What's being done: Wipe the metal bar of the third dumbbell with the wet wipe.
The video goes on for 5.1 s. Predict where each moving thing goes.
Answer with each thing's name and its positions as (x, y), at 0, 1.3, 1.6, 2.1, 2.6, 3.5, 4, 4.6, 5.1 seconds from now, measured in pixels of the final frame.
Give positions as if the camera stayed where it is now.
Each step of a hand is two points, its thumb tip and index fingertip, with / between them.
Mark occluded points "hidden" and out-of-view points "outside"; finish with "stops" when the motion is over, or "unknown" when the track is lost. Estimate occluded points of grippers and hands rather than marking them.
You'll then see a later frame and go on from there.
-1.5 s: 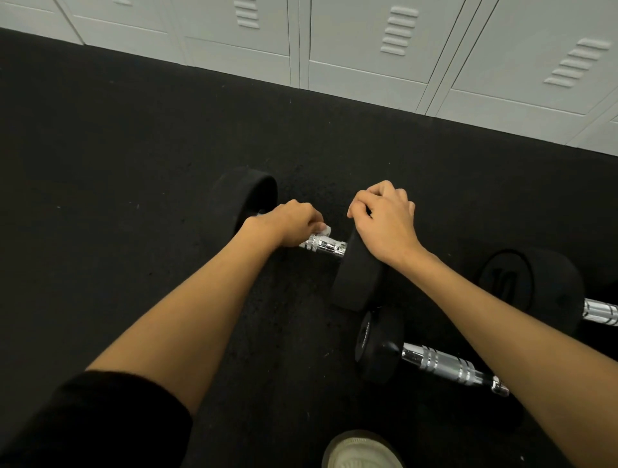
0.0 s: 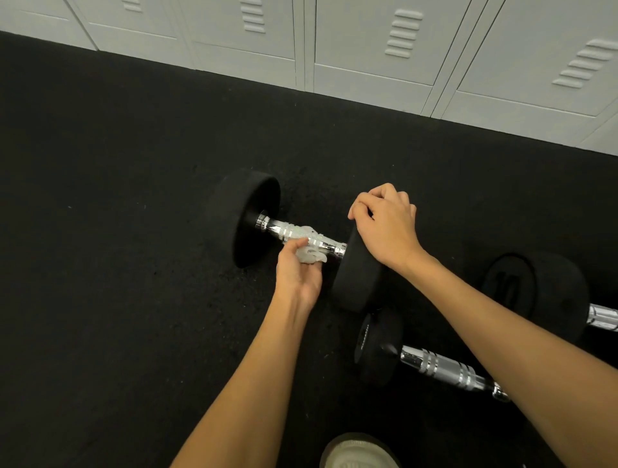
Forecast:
white wet wipe: (309, 247) (290, 227) (324, 236) (327, 237) (330, 239) (327, 238) (328, 248) (323, 256) (323, 263)
left hand: (309, 240)/(311, 231) (291, 231)/(299, 234) (327, 236)/(328, 233) (339, 232)/(336, 243) (343, 234)/(333, 247) (317, 256)/(345, 231) (310, 275)/(341, 239) (312, 284)/(337, 248) (314, 258)/(329, 254)

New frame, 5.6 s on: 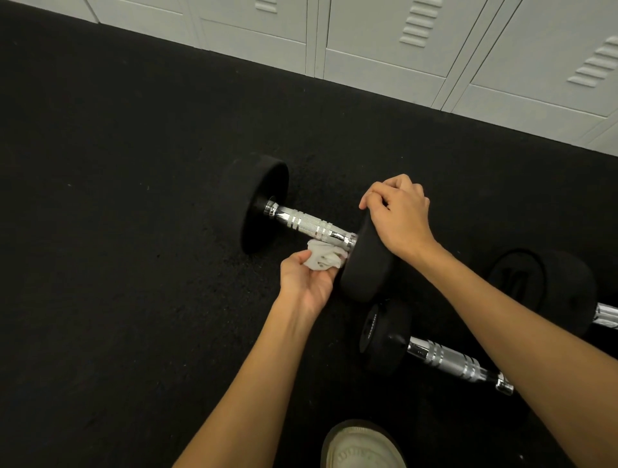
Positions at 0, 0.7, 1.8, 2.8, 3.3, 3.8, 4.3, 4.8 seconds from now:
white wet wipe: (325, 256) (332, 254) (350, 225) (347, 240) (348, 240) (351, 237) (338, 247) (307, 218)
left hand: (312, 254)/(330, 245) (337, 273)/(347, 259) (344, 242)/(348, 214) (334, 242)/(356, 216) (334, 245)/(352, 227) (338, 239)/(357, 221) (312, 276)/(342, 246) (302, 227)/(302, 197)
right hand: (372, 191)/(362, 203) (370, 190)/(361, 202) (371, 191)/(362, 202) (370, 193)/(362, 204) (370, 192)/(363, 205) (371, 191)/(363, 204) (371, 192)/(362, 204) (358, 181)/(346, 184)

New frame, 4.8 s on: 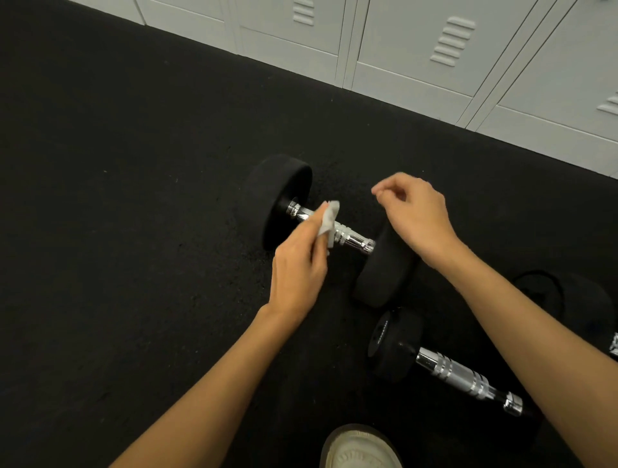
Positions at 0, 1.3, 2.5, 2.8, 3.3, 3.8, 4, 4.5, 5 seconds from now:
white wet wipe: (329, 220) (299, 205) (309, 219) (311, 217) (309, 218) (300, 215) (301, 213) (304, 220) (297, 213)
left hand: (324, 228)/(326, 199) (279, 170)/(261, 151) stops
right hand: (381, 188)/(369, 191) (306, 200)/(297, 205) (304, 204)/(301, 218) (307, 207)/(301, 218) (298, 202)/(296, 201) (287, 212)/(293, 205) (289, 211)/(296, 210) (302, 202)/(294, 219) (291, 215)/(295, 222)

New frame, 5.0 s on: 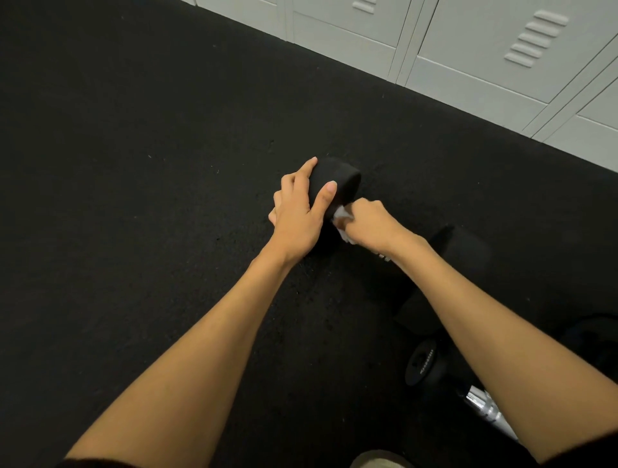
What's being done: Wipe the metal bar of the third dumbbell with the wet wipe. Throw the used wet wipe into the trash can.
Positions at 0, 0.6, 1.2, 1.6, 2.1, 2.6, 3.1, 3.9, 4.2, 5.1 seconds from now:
white wet wipe: (343, 221) (332, 242) (354, 249) (359, 243) (384, 201) (346, 224) (339, 226) (362, 252) outside hidden
left hand: (331, 179)/(313, 155) (332, 180)/(314, 156) (331, 180)/(313, 156) (330, 179)/(312, 156) (331, 180)/(312, 157) (330, 180)/(312, 156) (330, 180)/(311, 156) (344, 191)/(338, 140) (512, 183)/(567, 157) unknown
right hand: (336, 222)/(340, 230) (341, 273)/(331, 236) (360, 246)/(343, 233) (366, 240)/(345, 222) (396, 205)/(382, 191) (349, 213)/(353, 219) (336, 224)/(345, 219) (383, 267)/(362, 243) outside unknown

